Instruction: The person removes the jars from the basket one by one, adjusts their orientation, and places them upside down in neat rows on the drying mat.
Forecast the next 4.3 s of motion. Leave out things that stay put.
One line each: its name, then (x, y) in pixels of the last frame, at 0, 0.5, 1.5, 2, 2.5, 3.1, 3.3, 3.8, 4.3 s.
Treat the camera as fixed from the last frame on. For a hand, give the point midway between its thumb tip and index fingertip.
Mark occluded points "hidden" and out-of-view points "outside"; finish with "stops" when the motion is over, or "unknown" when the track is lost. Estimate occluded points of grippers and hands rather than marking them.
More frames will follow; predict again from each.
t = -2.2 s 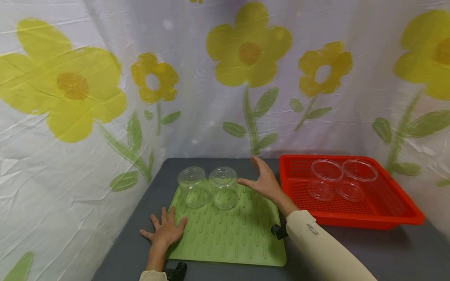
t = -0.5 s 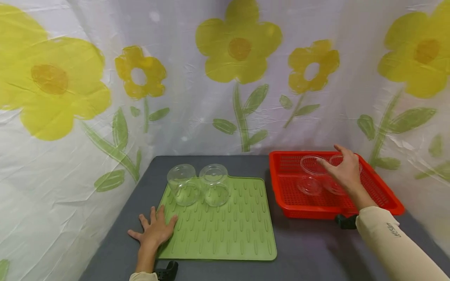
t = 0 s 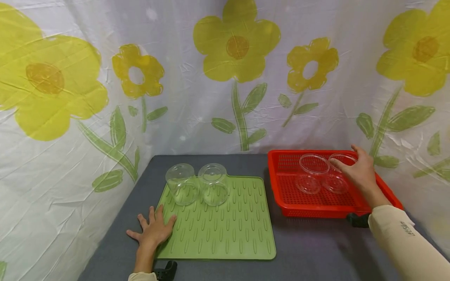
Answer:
clear plastic jar: (340, 173) (340, 173) (340, 173) (341, 173) (343, 171) (349, 161) (351, 157) (348, 146) (335, 140)
right hand: (337, 151) (348, 159) (344, 163) (344, 163) (345, 161) (353, 150) (354, 147) (351, 136) (336, 129)

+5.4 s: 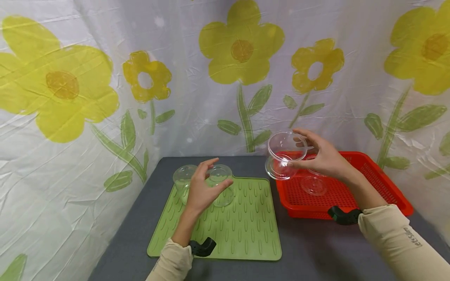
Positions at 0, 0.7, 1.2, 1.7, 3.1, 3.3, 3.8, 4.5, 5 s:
clear plastic jar: (285, 155) (260, 174) (257, 178) (256, 180) (252, 180) (252, 180) (253, 181) (256, 186) (256, 188)
left hand: (222, 170) (246, 174) (249, 177) (247, 178) (237, 177) (237, 177) (234, 174) (245, 179) (245, 183)
right hand: (285, 147) (259, 168) (255, 173) (253, 174) (254, 179) (254, 180) (255, 181) (253, 187) (253, 189)

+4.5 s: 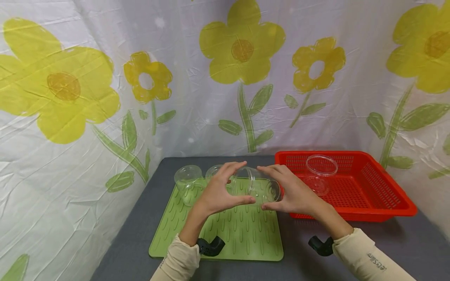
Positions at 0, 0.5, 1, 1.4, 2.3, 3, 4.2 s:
clear plastic jar: (257, 186) (258, 188) (256, 187) (255, 185) (252, 184) (252, 186) (256, 196)
left hand: (247, 180) (246, 183) (242, 183) (235, 182) (229, 183) (231, 183) (249, 197)
right hand: (255, 188) (255, 189) (256, 187) (260, 182) (263, 180) (261, 182) (251, 193)

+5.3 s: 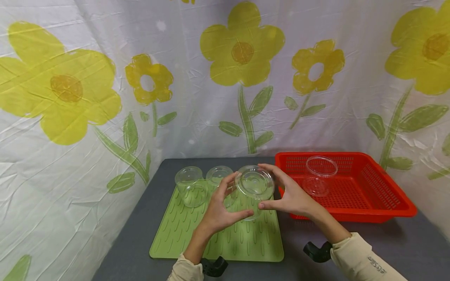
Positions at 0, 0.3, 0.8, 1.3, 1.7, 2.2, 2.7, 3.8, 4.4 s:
clear plastic jar: (253, 190) (253, 191) (254, 189) (260, 182) (258, 180) (257, 182) (254, 184) stops
left hand: (242, 191) (241, 191) (232, 190) (196, 193) (180, 197) (174, 205) (174, 215) (175, 215) unknown
right hand: (253, 184) (253, 184) (254, 180) (260, 173) (258, 171) (255, 171) (251, 173) (250, 175) (256, 166)

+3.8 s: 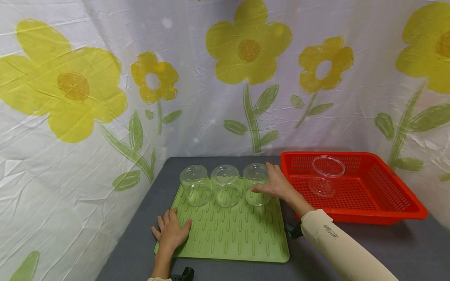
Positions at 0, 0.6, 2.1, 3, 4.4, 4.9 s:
clear plastic jar: (326, 176) (326, 176) (326, 176) (325, 176) (311, 156) (284, 167)
right hand: (255, 174) (261, 165) (324, 161) (327, 165) (309, 144) (282, 156)

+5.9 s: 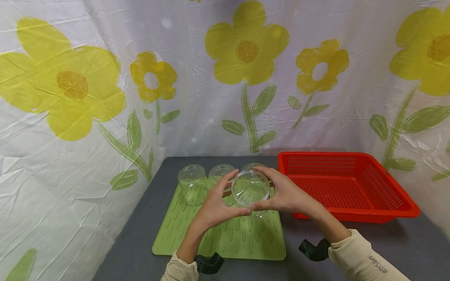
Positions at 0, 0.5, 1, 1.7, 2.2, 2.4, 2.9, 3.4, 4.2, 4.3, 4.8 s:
left hand: (241, 189) (241, 192) (239, 192) (230, 189) (229, 188) (229, 188) (231, 190) (242, 197) (239, 196) (237, 196) (230, 194)
right hand: (247, 186) (246, 190) (245, 189) (249, 193) (249, 193) (249, 193) (249, 196) (249, 202) (251, 197) (252, 195) (258, 187)

